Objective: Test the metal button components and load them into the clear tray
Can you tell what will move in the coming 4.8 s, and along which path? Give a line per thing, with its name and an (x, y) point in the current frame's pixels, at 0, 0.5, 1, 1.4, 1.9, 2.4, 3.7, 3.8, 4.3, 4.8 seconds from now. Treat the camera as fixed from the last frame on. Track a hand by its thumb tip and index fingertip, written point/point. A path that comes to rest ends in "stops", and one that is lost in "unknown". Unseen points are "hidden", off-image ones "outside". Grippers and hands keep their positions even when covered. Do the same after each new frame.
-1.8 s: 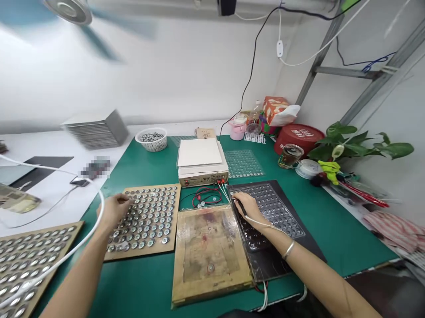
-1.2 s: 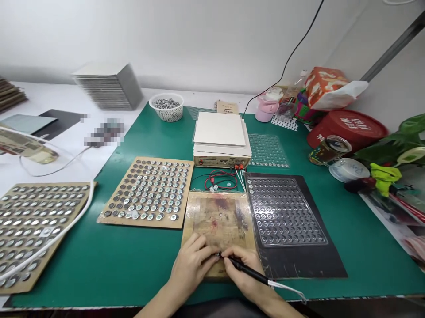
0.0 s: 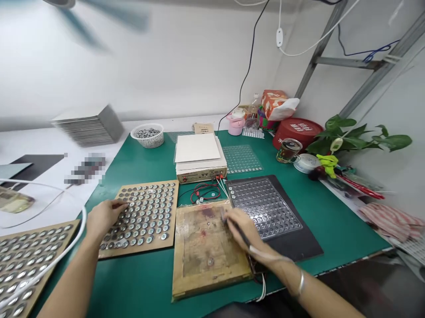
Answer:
black test probe pen with white cable: (240, 233) (246, 238) (236, 266) (231, 267) (247, 215) (238, 268) (249, 227) (251, 224) (238, 269) (236, 269)
round metal button component: (225, 216) (232, 195) (232, 195) (232, 195) hidden hidden hidden hidden hidden hidden
round metal button component: (127, 205) (209, 261) (211, 260) (209, 256) (235, 201) (231, 198) hidden hidden hidden hidden
round metal button component: hidden hidden hidden hidden (126, 208) (210, 262) (237, 208) (236, 203) (236, 203) hidden
round metal button component: hidden hidden hidden hidden hidden hidden (124, 214) (171, 236) (212, 261) (209, 260)
left hand: (127, 203)/(125, 205) (207, 262)/(205, 267) (208, 259)/(210, 258) (170, 229)/(172, 232) (126, 204)/(122, 210) (211, 263)/(209, 267) (129, 214)/(125, 216) (169, 236)/(167, 238) (208, 259)/(211, 257) (128, 224)/(130, 224)
right hand: (230, 220)/(222, 223) (226, 225)/(222, 221) (216, 261)/(213, 267) (217, 260)/(205, 257) (241, 205)/(235, 206) (218, 260)/(214, 267) (240, 210)/(235, 212) (240, 213)/(235, 212) (218, 263)/(214, 268) unknown

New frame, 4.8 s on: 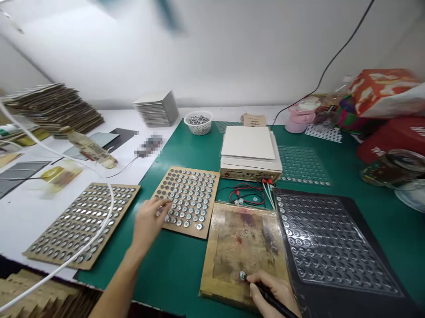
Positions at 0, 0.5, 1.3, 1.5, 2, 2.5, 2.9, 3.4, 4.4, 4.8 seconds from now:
black test probe pen with white cable: (278, 309) (276, 308) (276, 302) (265, 317) (307, 270) (280, 307) (279, 300) outside (293, 300) (318, 292)
round metal button component: (242, 276) (242, 276) (242, 276) (239, 276) (292, 238) (289, 231) hidden hidden hidden hidden
round metal button component: hidden (164, 201) (211, 245) (216, 253) (243, 278) (246, 279) (244, 275) (246, 276) (273, 257) (296, 249)
round metal button component: hidden hidden hidden hidden hidden hidden hidden (162, 208) (232, 267) (244, 280)
left hand: (173, 207)/(174, 206) (165, 200)/(166, 201) (212, 248)/(212, 246) (217, 255)/(217, 252) (244, 280)/(242, 279) (241, 275)/(242, 273) (226, 259)/(228, 259) (162, 207)/(162, 206) (232, 267)/(228, 267) (241, 274)/(241, 277)

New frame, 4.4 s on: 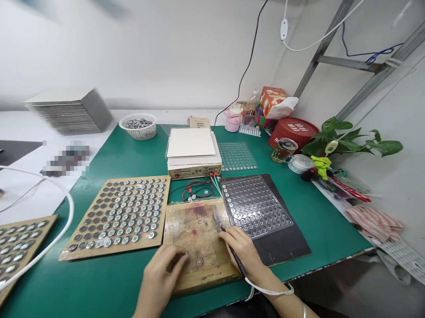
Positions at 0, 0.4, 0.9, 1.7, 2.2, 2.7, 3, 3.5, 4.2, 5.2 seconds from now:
black test probe pen with white cable: (236, 256) (250, 242) (249, 219) (247, 221) (234, 266) (225, 269) (226, 266) (213, 288) (251, 253) (223, 268)
round metal button component: (221, 231) (236, 219) (235, 215) hidden hidden hidden hidden hidden hidden hidden
round metal button component: (187, 255) (199, 261) (198, 257) (198, 257) (199, 261) (200, 262) (197, 260) (197, 262) (233, 223) hidden
round metal button component: hidden hidden hidden hidden hidden hidden hidden (91, 244) (154, 247) (200, 257)
left hand: (186, 255)/(184, 257) (196, 257)/(197, 261) (198, 256)/(199, 257) (198, 256)/(199, 258) (198, 259)/(199, 259) (198, 261)/(203, 258) (156, 248)/(160, 246) (85, 249)/(88, 244) (152, 249)/(150, 251) (156, 250)/(160, 246)
right hand: (227, 238)/(217, 241) (241, 224)/(234, 224) (239, 212)/(235, 211) (240, 215)/(237, 207) (214, 254)/(209, 252) (206, 263)/(201, 268) (205, 261)/(203, 269) (208, 265)/(192, 265) (232, 238)/(227, 233) (208, 262)/(198, 260)

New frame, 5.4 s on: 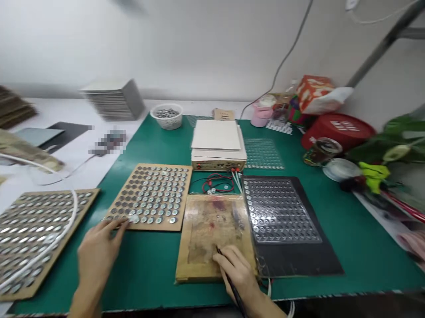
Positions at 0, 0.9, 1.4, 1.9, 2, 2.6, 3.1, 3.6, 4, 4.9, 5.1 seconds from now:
black test probe pen with white cable: (231, 282) (248, 280) (246, 269) (238, 276) (227, 276) (275, 254) (247, 270) (244, 277) (267, 273) (243, 268) (246, 263)
round metal button component: (215, 256) (259, 237) (259, 237) (259, 237) (259, 237) (259, 237) (259, 237) (259, 237) hidden hidden hidden
round metal button component: (126, 221) (218, 257) (217, 255) (216, 249) (211, 254) (264, 226) (264, 229) (264, 229) hidden hidden hidden
round metal button component: hidden hidden hidden hidden (133, 213) (161, 219) (218, 254) (217, 251) (249, 240) (263, 236) (263, 236)
round metal button component: hidden hidden hidden hidden hidden hidden hidden hidden (142, 212) (217, 256) (220, 253)
left hand: (127, 220)/(128, 219) (212, 258)/(207, 263) (216, 254)/(218, 251) (151, 218)/(153, 217) (135, 212)/(136, 210) (164, 221)/(161, 222) (215, 254)/(216, 251) (162, 221)/(163, 221) (141, 211)/(140, 211) (216, 253)/(217, 253) (220, 253)/(219, 253)
right hand: (227, 261)/(214, 258) (231, 260)/(223, 259) (225, 259)/(219, 263) (224, 260)/(211, 256) (223, 262)/(208, 257) (265, 231)/(258, 226) (225, 258)/(220, 261) (226, 258)/(215, 256) (256, 247)/(244, 244) (225, 257)/(220, 263) (224, 255)/(222, 264)

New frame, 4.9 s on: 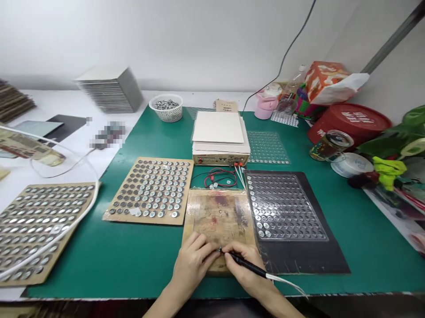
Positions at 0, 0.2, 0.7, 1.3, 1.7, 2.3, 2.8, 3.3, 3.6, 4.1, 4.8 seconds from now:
black test probe pen with white cable: (247, 264) (250, 259) (259, 273) (289, 235) (296, 248) (247, 264) (247, 263) (238, 281) (273, 255) (278, 256) (248, 264)
round metal button component: (220, 251) (223, 248) (242, 239) (273, 219) hidden hidden hidden hidden hidden hidden hidden
round metal button component: hidden hidden (143, 213) (165, 222) (219, 249) (221, 250) (220, 248) (217, 247) (258, 225) hidden hidden
round metal button component: hidden hidden hidden hidden hidden hidden (140, 198) (139, 199) (142, 198) (210, 248) (223, 248)
left hand: (220, 249)/(220, 248) (223, 248)/(222, 248) (140, 213)/(141, 212) (168, 223)/(164, 223) (220, 250)/(219, 247) (221, 249)/(221, 247) (139, 197)/(139, 197) (138, 198)/(138, 199) (141, 197)/(139, 199) (210, 243)/(207, 247) (220, 249)/(221, 248)
right hand: (229, 252)/(223, 258) (228, 250)/(225, 258) (252, 245)/(237, 241) (279, 224)/(273, 220) (274, 225)/(268, 220) (228, 253)/(224, 259) (226, 252)/(223, 259) (226, 259)/(213, 252) (262, 232)/(250, 229) (257, 231)/(251, 225) (227, 251)/(225, 260)

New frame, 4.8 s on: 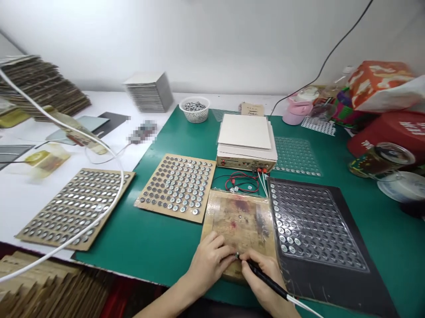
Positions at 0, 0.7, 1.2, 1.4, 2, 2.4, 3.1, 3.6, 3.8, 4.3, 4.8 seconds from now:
black test probe pen with white cable: (266, 277) (296, 247) (291, 272) (267, 278) (267, 277) (257, 284) (297, 233) (292, 274) (267, 276) stops
round metal button component: (238, 255) (289, 222) hidden hidden hidden hidden hidden hidden hidden hidden hidden
round metal button component: hidden (170, 193) (235, 256) (237, 256) (235, 253) (241, 253) (286, 215) hidden hidden hidden hidden
round metal button component: hidden hidden hidden hidden hidden (166, 187) (167, 186) (217, 232) (234, 255) (236, 258) (234, 255)
left hand: (236, 255)/(236, 255) (170, 193)/(168, 196) (233, 253)/(230, 258) (236, 256)/(236, 254) (205, 222)/(204, 224) (166, 187)/(165, 188) (169, 186)/(165, 188) (217, 231)/(213, 235) (239, 257)/(232, 259) (238, 258)/(237, 255) (167, 181)/(167, 181)
right hand: (243, 259)/(240, 268) (286, 232)/(275, 225) (270, 243)/(263, 237) (245, 263)/(239, 265) (244, 257)/(239, 262) (253, 256)/(238, 254) (288, 217)/(280, 216) (267, 249)/(261, 243) (247, 262)/(243, 266) (243, 260)/(239, 266) (244, 260)/(241, 266)

